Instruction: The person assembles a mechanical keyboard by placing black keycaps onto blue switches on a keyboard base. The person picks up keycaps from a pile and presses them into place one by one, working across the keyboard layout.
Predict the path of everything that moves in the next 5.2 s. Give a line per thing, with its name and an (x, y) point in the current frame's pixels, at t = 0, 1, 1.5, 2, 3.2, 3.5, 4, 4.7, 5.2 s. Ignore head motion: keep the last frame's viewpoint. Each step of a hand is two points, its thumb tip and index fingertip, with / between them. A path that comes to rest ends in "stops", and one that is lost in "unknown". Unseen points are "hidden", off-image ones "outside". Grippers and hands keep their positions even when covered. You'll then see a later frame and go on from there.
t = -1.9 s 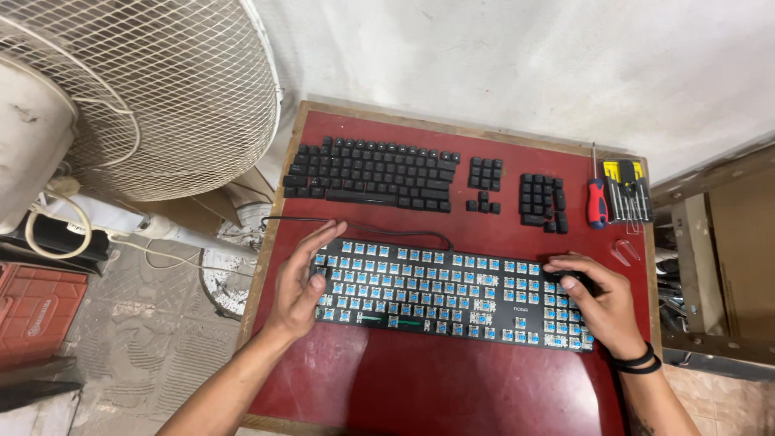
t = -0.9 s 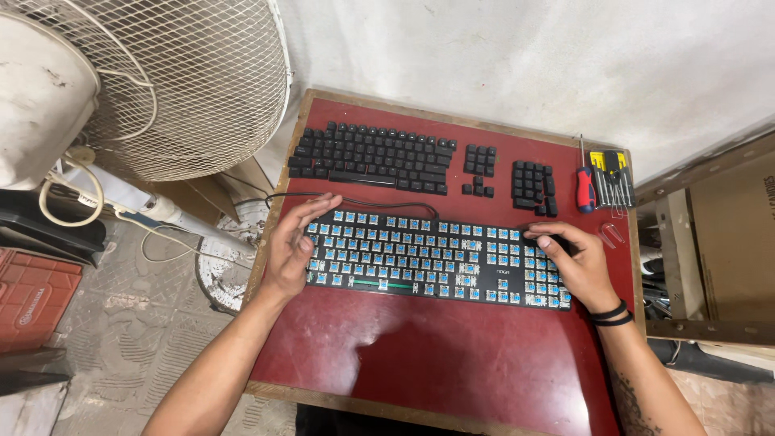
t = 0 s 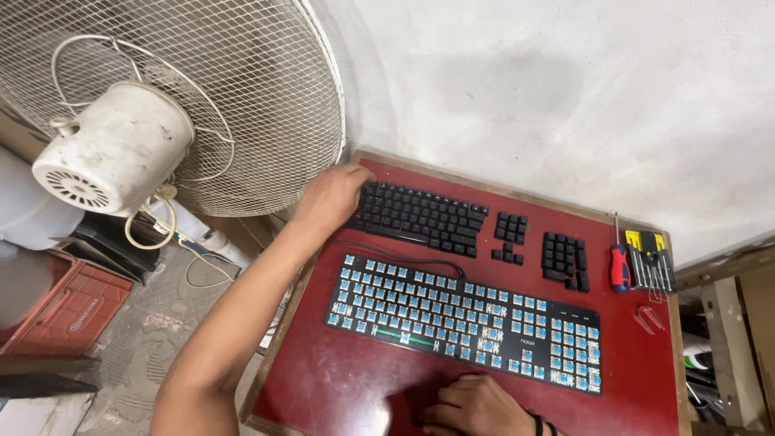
black keycap: (369, 183) (365, 181) (345, 260) stops
left hand: (353, 186)/(372, 181) (370, 189)/(367, 178) (345, 264)/(343, 258) (336, 263)/(344, 258) (364, 181)/(370, 182) (361, 173)/(373, 174) (369, 174)/(376, 171) (357, 183)/(361, 187) (356, 187)/(362, 188)

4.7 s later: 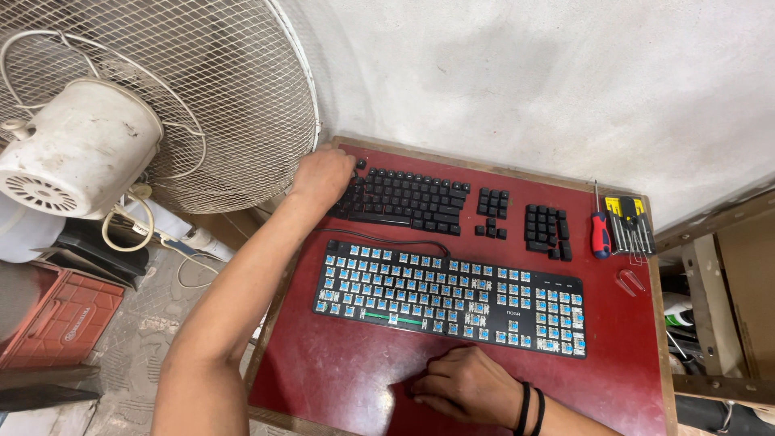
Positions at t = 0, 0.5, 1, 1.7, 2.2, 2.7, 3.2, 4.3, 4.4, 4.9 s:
black keycap: (361, 163) (361, 163) (361, 163) (362, 163) (350, 190) (350, 250) stops
left hand: (337, 170)/(342, 173) (336, 173)/(343, 174) (333, 174)/(343, 172) (346, 159)/(355, 164) (351, 197)/(350, 179) (350, 260)/(352, 244) (354, 260)/(355, 244) (349, 168)/(367, 167) (348, 164)/(357, 165) (362, 168)/(356, 158)

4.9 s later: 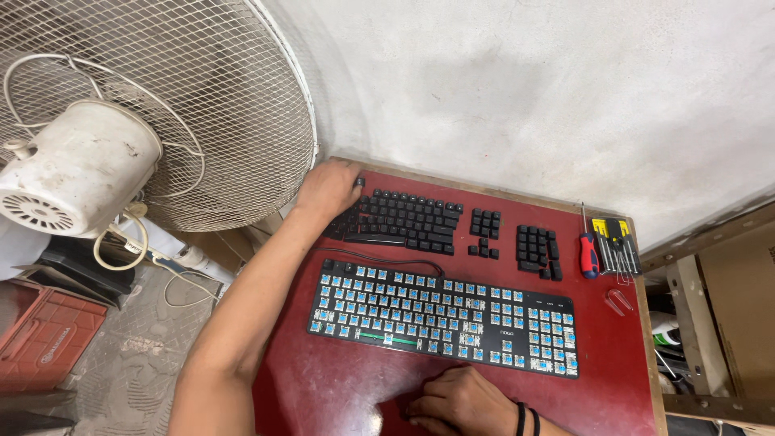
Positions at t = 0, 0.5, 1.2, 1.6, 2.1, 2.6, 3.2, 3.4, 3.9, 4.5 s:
black keycap: (360, 182) (359, 242) (359, 259) (359, 268) stops
black keycap: (378, 193) (378, 193) (378, 193) (378, 193) (369, 187) (367, 181) (372, 249) (370, 269) stops
left hand: (357, 186)/(352, 176) (354, 251)/(358, 236) (353, 274)/(346, 274) (362, 222)/(367, 214) (355, 186)/(371, 182) (367, 185)/(361, 178) (366, 257)/(364, 254) (365, 276)/(369, 262) (367, 277)/(358, 273) (368, 196)/(388, 191)

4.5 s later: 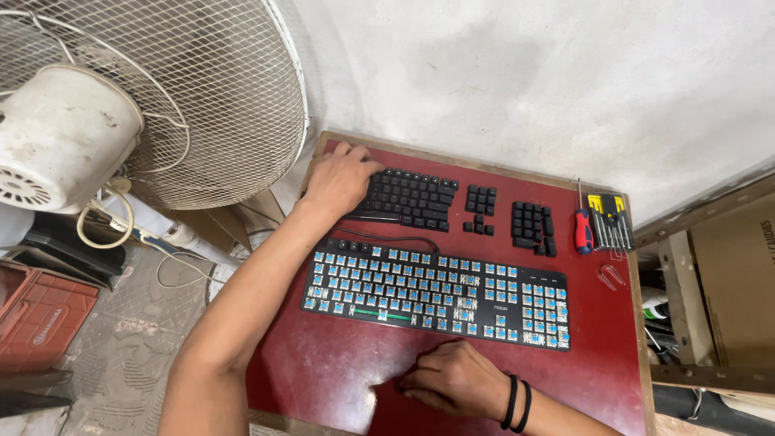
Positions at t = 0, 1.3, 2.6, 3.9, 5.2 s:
black keycap: (379, 170) (374, 187) (378, 249) stops
black keycap: (389, 171) (389, 171) (389, 171) (387, 175) (392, 251)
left hand: (362, 173)/(383, 168) (375, 194)/(373, 181) (366, 181)/(386, 175) (385, 181)/(384, 169) (389, 263)/(391, 236)

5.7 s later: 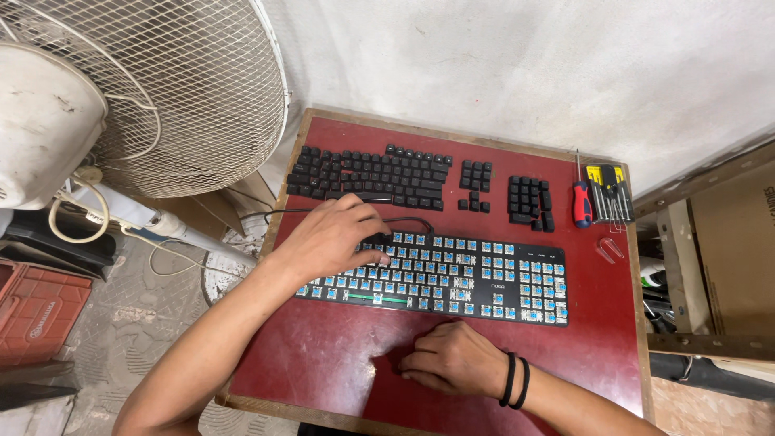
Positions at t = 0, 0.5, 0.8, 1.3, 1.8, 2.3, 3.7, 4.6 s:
black keycap: (391, 149) (391, 149) (391, 149) (391, 149) (386, 144) (377, 141) (396, 236) (399, 235)
left hand: (389, 262)/(387, 232) (384, 264)/(383, 234) (385, 265)/(383, 234) (381, 179)/(387, 173) (376, 145)/(385, 143) (378, 145)/(373, 135) (397, 244)/(384, 238) (377, 142)/(402, 144)

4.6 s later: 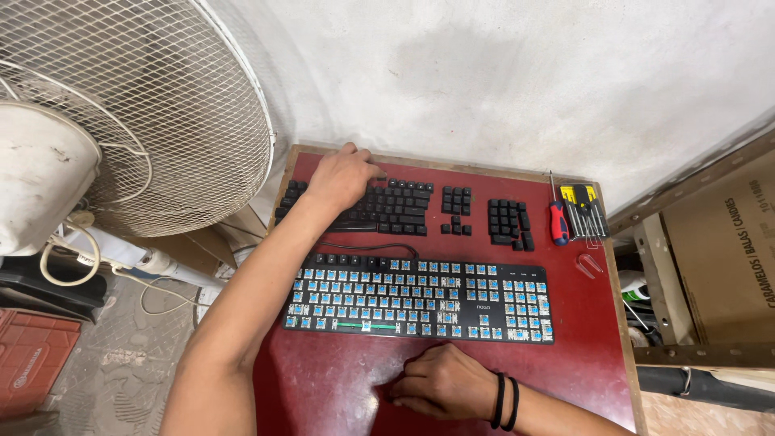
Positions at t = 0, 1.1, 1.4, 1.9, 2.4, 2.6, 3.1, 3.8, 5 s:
black keycap: (381, 179) (393, 228) (393, 263) stops
black keycap: (392, 183) (392, 183) (392, 183) (392, 183) (395, 181) (390, 176) (378, 171) (406, 251) (404, 263)
left hand: (359, 175)/(383, 175) (388, 234)/(387, 223) (390, 268)/(381, 259) (395, 268)/(390, 257) (370, 186)/(395, 180) (366, 180)/(388, 176) (379, 174)/(377, 169) (401, 260)/(402, 245) (403, 293)/(402, 263)

